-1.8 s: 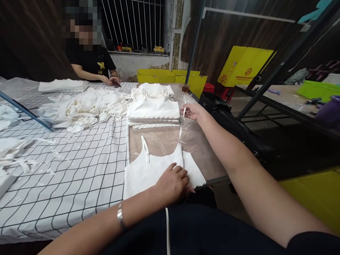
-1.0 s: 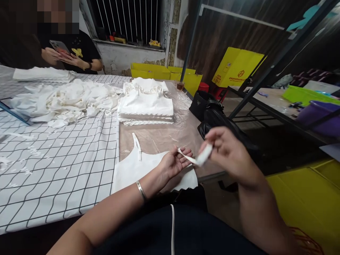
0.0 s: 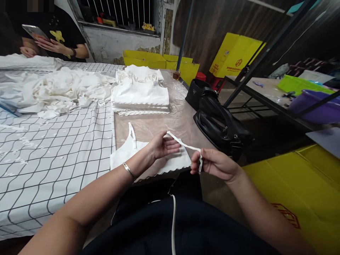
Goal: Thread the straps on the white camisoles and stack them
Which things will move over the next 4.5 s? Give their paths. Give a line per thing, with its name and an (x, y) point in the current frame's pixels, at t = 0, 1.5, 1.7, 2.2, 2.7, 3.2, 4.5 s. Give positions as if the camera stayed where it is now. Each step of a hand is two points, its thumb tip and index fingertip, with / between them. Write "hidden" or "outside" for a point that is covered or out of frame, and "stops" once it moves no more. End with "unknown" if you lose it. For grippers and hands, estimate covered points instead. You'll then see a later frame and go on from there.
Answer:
white camisole with scalloped hem: (151, 159) (153, 161) (153, 160) (153, 161) (151, 159) (152, 156) (144, 82)
left hand: (167, 133)/(176, 138) (165, 148)/(164, 150) (165, 148)/(164, 151) (165, 148)/(163, 152) (173, 171)/(173, 155) (176, 183)/(177, 161) (91, 57)/(87, 54)
right hand: (201, 151)/(193, 161) (165, 142)/(168, 143) (166, 144)/(169, 145) (166, 145)/(169, 146) (165, 134)/(166, 132) (161, 115)/(162, 115) (180, 63)/(185, 61)

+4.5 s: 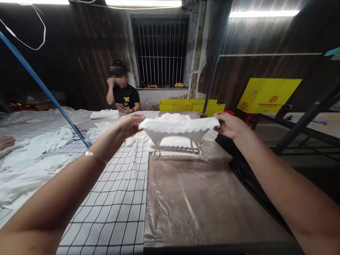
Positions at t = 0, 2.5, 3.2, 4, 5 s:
white camisole with scalloped hem: (178, 131) (170, 140) stops
white camisole with scalloped hem: hidden (113, 126) (139, 179) (161, 182) (144, 188)
left hand: (147, 119)/(145, 118) (101, 105)/(96, 109) (137, 135)/(129, 140) (130, 170)/(133, 168) (124, 176)/(123, 171)

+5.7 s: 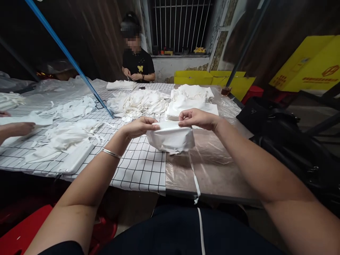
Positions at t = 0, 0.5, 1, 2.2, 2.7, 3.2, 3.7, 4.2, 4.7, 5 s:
white camisole with scalloped hem: (171, 137) (185, 129) (200, 126) (184, 147) (186, 147) (199, 92) (203, 142) (202, 171) (200, 169) (197, 171)
left hand: (161, 130)/(159, 131) (144, 122)/(142, 122) (147, 130)/(142, 131) (159, 142)/(152, 135) (155, 154)/(159, 150) (159, 66)/(159, 66) (171, 152)/(174, 152) (172, 186)/(173, 185) (171, 139)/(173, 139) (179, 118)/(177, 117)
right hand: (177, 127)/(180, 124) (218, 115)/(220, 116) (265, 93)/(260, 101) (214, 145)/(220, 145) (213, 152)/(219, 156) (252, 72)/(263, 68) (246, 153)/(244, 149) (245, 183)/(243, 180) (186, 177)/(183, 173) (194, 150)/(193, 153)

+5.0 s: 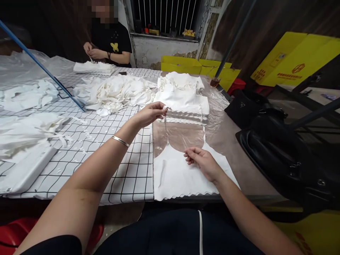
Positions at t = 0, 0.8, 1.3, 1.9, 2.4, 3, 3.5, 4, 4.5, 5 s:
white camisole with scalloped hem: (189, 174) (188, 174) (186, 175) (186, 176) (186, 174) (182, 170) (182, 169) (182, 167) (184, 168) (185, 168)
left hand: (168, 113)/(165, 112) (176, 146)/(177, 148) (174, 150)/(174, 148) (173, 145)/(173, 146) (168, 141)/(170, 142) (178, 141)/(180, 144) (170, 128)/(172, 129) (173, 160)/(169, 157) (175, 159)/(171, 161) (175, 158)/(171, 162)
right hand: (185, 150)/(184, 153) (179, 150)/(182, 145) (180, 150)/(181, 160) (171, 148)/(177, 152) (177, 153)/(176, 154) (181, 155)/(180, 159) (179, 158)/(179, 159) (180, 133)/(184, 134) (176, 154)/(178, 155) (174, 155)/(176, 157)

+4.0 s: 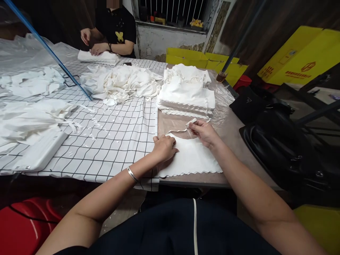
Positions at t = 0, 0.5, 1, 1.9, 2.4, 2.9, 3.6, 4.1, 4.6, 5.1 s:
white camisole with scalloped hem: (187, 156) (189, 157) (189, 158) (185, 157) (191, 156) (196, 162) (192, 158) (202, 161) (199, 166) (198, 164)
left hand: (177, 150)/(174, 147) (180, 149)/(176, 151) (180, 148)/(175, 152) (181, 195)/(188, 172) (191, 156)/(184, 154) (208, 137)/(203, 137) (217, 178)/(216, 160) (216, 139)/(230, 152) (224, 136)/(232, 137) (213, 123)/(221, 128)
right hand: (187, 124)/(190, 126) (181, 144)/(183, 146) (179, 145)/(181, 148) (165, 116)/(171, 119) (209, 162)/(208, 151) (216, 144)/(216, 147) (218, 97)/(220, 95) (237, 159)/(228, 159) (223, 165)/(211, 167) (216, 168)/(213, 167)

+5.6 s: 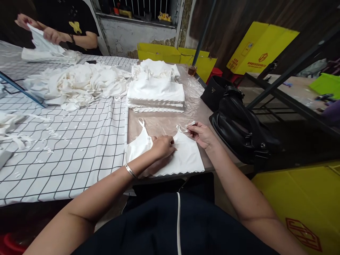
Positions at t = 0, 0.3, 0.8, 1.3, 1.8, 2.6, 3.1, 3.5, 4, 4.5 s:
white camisole with scalloped hem: (166, 156) (166, 157) (166, 157) (166, 157) (165, 154) (167, 156) (172, 154) (176, 156) (164, 29) (159, 88)
left hand: (175, 149)/(173, 147) (179, 148)/(176, 148) (177, 147)/(175, 150) (177, 147)/(175, 150) (184, 180)/(185, 161) (130, 160)/(124, 164) (137, 159)/(133, 162) (137, 152)/(128, 151) (119, 19)/(105, 3) (136, 94)/(134, 86)
right hand: (185, 126)/(191, 125) (181, 134)/(182, 128) (176, 143)/(178, 139) (178, 144)/(179, 141) (181, 115)/(180, 112) (196, 157)/(205, 159) (202, 150)/(208, 148) (211, 136)/(211, 135) (203, 37)/(206, 29) (180, 93)/(182, 93)

